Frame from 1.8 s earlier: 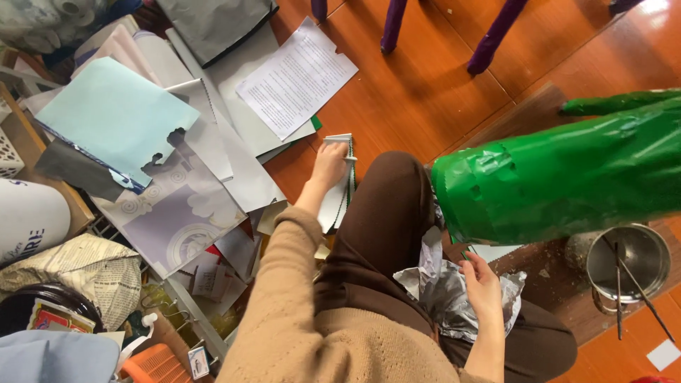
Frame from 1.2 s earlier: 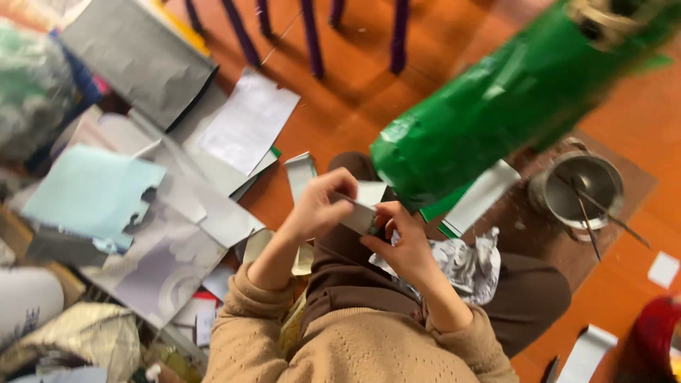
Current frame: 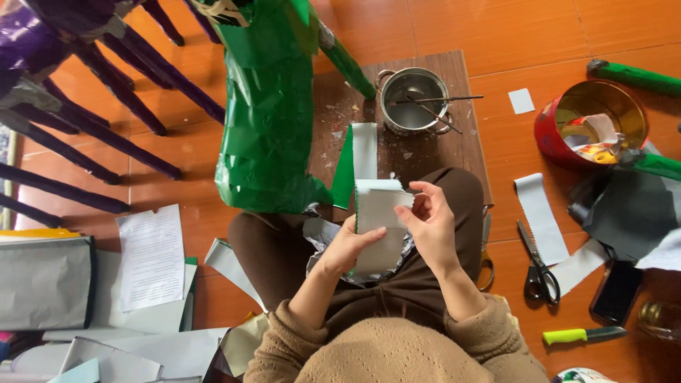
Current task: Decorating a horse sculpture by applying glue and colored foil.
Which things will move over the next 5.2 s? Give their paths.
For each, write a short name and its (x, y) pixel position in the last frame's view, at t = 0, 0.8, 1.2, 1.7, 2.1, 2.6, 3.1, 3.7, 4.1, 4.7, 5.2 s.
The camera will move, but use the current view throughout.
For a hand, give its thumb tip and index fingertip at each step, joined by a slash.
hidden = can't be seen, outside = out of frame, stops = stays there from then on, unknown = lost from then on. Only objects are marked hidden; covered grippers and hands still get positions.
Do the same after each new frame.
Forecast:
long green foil strip with white backing: (380, 223) (371, 235) (374, 222) (360, 233) (357, 232) (287, 268) (235, 282) (226, 283) (217, 284) (257, 336) (318, 260)
spare green foil strip with grey backing: hidden hidden hidden hidden hidden (212, 300) (202, 288) stops
left hand: (394, 228)/(385, 219) (384, 216)/(362, 203) (379, 236)/(380, 207) (366, 219)/(349, 214) (376, 242)/(365, 217) (156, 309)/(180, 294) (232, 282)/(208, 272) (201, 292)/(190, 283) (190, 307)/(185, 303) (154, 330)/(156, 304) (149, 308)/(143, 289)
right hand: (397, 208)/(413, 184) (388, 223)/(388, 218) (390, 217)/(394, 212) (399, 230)/(401, 225) (371, 224)/(377, 218) (299, 248)/(294, 241) (238, 268)/(222, 259) (240, 270)/(228, 257) (230, 263)/(223, 264) (319, 314)/(316, 328) (508, 172)/(510, 183)

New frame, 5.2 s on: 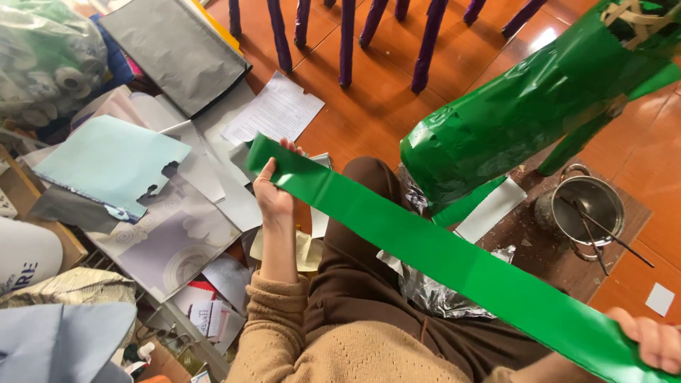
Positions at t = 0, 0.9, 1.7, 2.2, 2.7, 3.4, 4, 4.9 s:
long green foil strip with white backing: (436, 255) (504, 264) (527, 304) (631, 289) (527, 289) (485, 262) (507, 314) (484, 314)
gold-handled scissors: outside outside outside outside outside outside outside (490, 377)
left hand: (276, 159)/(282, 142) (477, 227)/(501, 241) (535, 253)/(544, 257) (528, 326)/(533, 336) (498, 248)/(511, 288) (492, 248)/(498, 270) (523, 297)/(510, 331) (491, 314)/(476, 323)
right hand: (676, 358)/(674, 369) (555, 250)/(586, 247) (574, 246)/(571, 231) outside (518, 326)/(516, 320) (520, 373)/(528, 364) outside outside/(478, 360)

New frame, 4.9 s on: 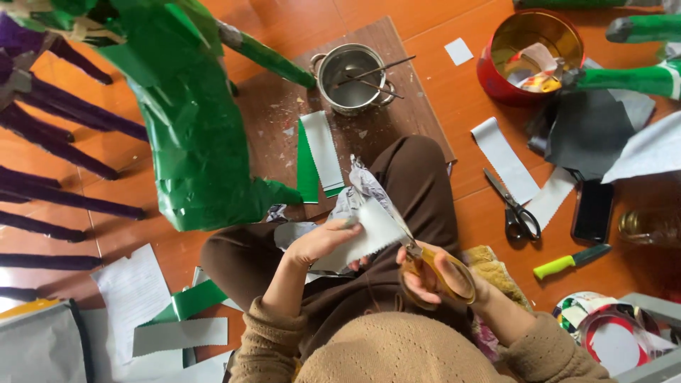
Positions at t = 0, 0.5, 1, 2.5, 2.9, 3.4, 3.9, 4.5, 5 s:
long green foil strip with white backing: (362, 236) (319, 171) (293, 153) (310, 193) (333, 180) (348, 147) stops
gold-handled scissors: (420, 255) (410, 241) (380, 252) (467, 213) (438, 171) stops
thin wooden glue stick: (377, 70) (377, 70) (377, 70) (377, 70) (377, 70) (377, 70) (358, 68) (334, 116) (308, 140)
short green foil piece with white backing: hidden hidden hidden hidden hidden hidden (315, 129) (322, 156) (321, 161)
left hand: (366, 228)/(371, 242) (331, 170)/(346, 160) (289, 152)/(299, 152) (319, 188)/(317, 178) (338, 171)/(342, 167) (343, 163)/(337, 160) (330, 158)/(328, 153) (325, 164)/(322, 166) (322, 165)/(322, 167)
right hand: (441, 250)/(399, 261) (426, 246)/(391, 241) (407, 236)/(361, 246) (447, 191)/(453, 194) (444, 183)/(454, 165) (357, 107)/(348, 87) (374, 83)/(376, 83) (363, 135)/(359, 130) (340, 156)/(326, 145)

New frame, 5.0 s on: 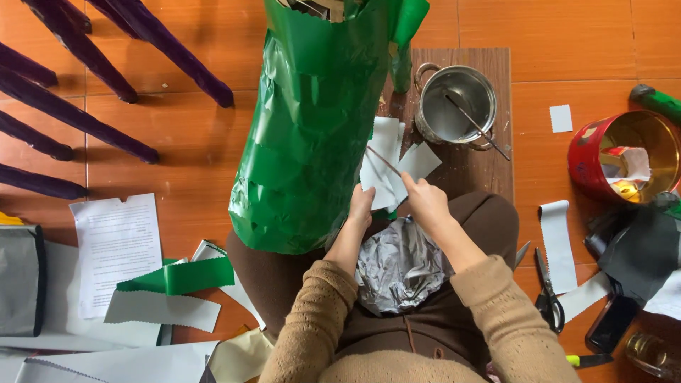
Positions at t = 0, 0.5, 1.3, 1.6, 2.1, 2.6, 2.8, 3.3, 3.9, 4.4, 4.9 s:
thin wooden glue stick: (388, 165) (386, 160) (391, 163) (398, 169) (409, 203) (422, 214) (477, 165) (496, 146) stops
short green foil piece with white backing: (377, 179) (372, 175) (373, 173) (371, 173) (375, 163) (388, 155) (385, 154) (419, 179) (406, 220) outside outside
left hand: (378, 184)/(373, 184) (376, 184)/(371, 179) (373, 185)/(368, 180) (372, 185)/(367, 179) (364, 172)/(368, 169) (373, 157)/(369, 150) (376, 154)/(376, 145) (392, 187)/(393, 177) (296, 247)/(295, 243) outside outside
right hand: (415, 195)/(405, 177) (411, 185)/(395, 173) (417, 189)/(404, 175) (420, 194)/(413, 179) (437, 234)/(430, 224) (456, 252)/(448, 234) (492, 203)/(489, 187) (457, 203)/(456, 206) (501, 171)/(476, 178) outside outside

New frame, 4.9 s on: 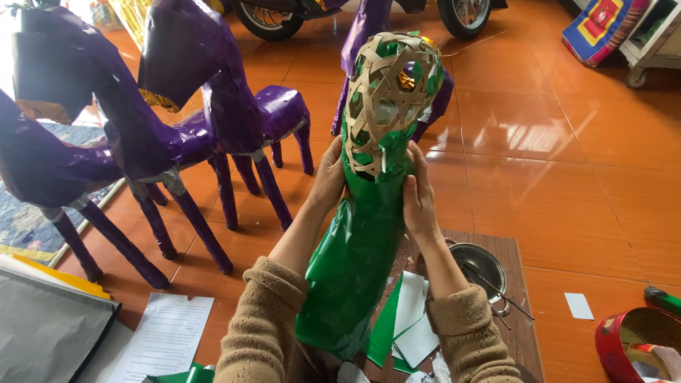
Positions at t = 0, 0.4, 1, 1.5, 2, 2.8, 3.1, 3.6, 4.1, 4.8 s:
thin wooden glue stick: (486, 289) (486, 289) (486, 289) (486, 289) (486, 289) (486, 289) (486, 289) (496, 270) (470, 285) (414, 290)
short green foil piece with white backing: (411, 299) (411, 299) (411, 299) (411, 299) (411, 299) (411, 299) (411, 299) (408, 309) (407, 314) (396, 325)
left hand: (353, 140)/(361, 138) (354, 142)/(356, 126) (324, 155)/(342, 141) (329, 156)/(355, 144) (329, 145)/(362, 137) (300, 156)/(318, 138) (431, 356)/(431, 351) (416, 345)/(405, 333) (402, 328)/(398, 321) (395, 331)/(395, 326)
right hand: (408, 174)/(412, 142) (408, 176)/(408, 146) (409, 173)/(411, 159) (403, 164)/(412, 148) (430, 179)/(436, 146) (453, 228)/(446, 208) (436, 335)/(427, 326) (500, 309)/(501, 310) (486, 327)/(477, 321) (440, 333)/(431, 319)

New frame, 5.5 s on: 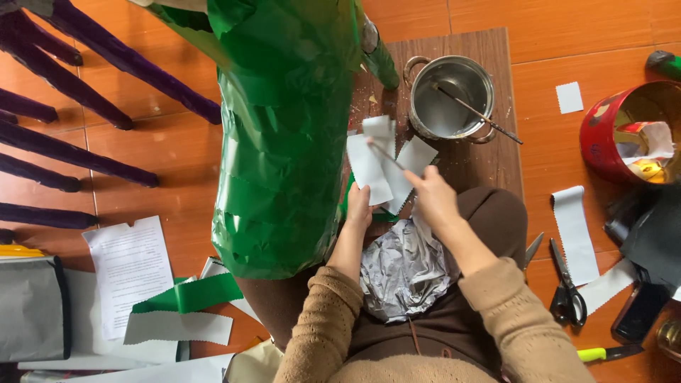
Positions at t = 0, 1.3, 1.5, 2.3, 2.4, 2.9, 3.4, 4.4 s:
thin wooden glue stick: (392, 160) (414, 207) (481, 140) (528, 176) (528, 176) hidden hidden hidden
short green foil piece with white backing: (368, 169) (367, 156) (376, 160) (409, 229) (395, 226) outside outside outside
left hand: (369, 184)/(366, 176) (361, 172)/(364, 163) (365, 168)/(367, 156) (392, 236)/(392, 239) (351, 246)/(348, 248) outside outside outside
right hand: (421, 196)/(404, 176) (452, 238)/(444, 219) (494, 180)/(486, 162) (421, 249)/(422, 220) (422, 247)/(423, 234) outside outside outside

